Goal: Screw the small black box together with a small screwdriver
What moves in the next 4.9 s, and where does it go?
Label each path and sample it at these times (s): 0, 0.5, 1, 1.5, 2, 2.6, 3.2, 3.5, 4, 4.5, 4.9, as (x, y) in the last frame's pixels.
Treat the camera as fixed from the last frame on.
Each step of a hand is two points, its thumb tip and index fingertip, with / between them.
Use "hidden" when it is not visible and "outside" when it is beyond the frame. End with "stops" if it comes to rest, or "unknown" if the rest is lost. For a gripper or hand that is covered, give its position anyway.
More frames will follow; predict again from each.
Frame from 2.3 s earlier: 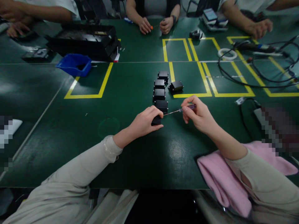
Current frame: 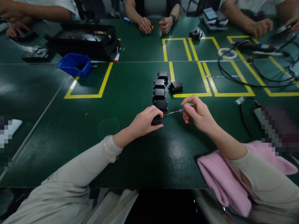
right hand: (183, 105)/(184, 106) (182, 105)/(184, 105) (183, 104)/(184, 105) (183, 104)/(185, 105) (183, 104)/(184, 105) (182, 105)/(185, 105) (181, 107)/(181, 110) (180, 111)/(179, 110) (186, 107)/(186, 109) (183, 109)/(184, 111) (181, 109)/(181, 110)

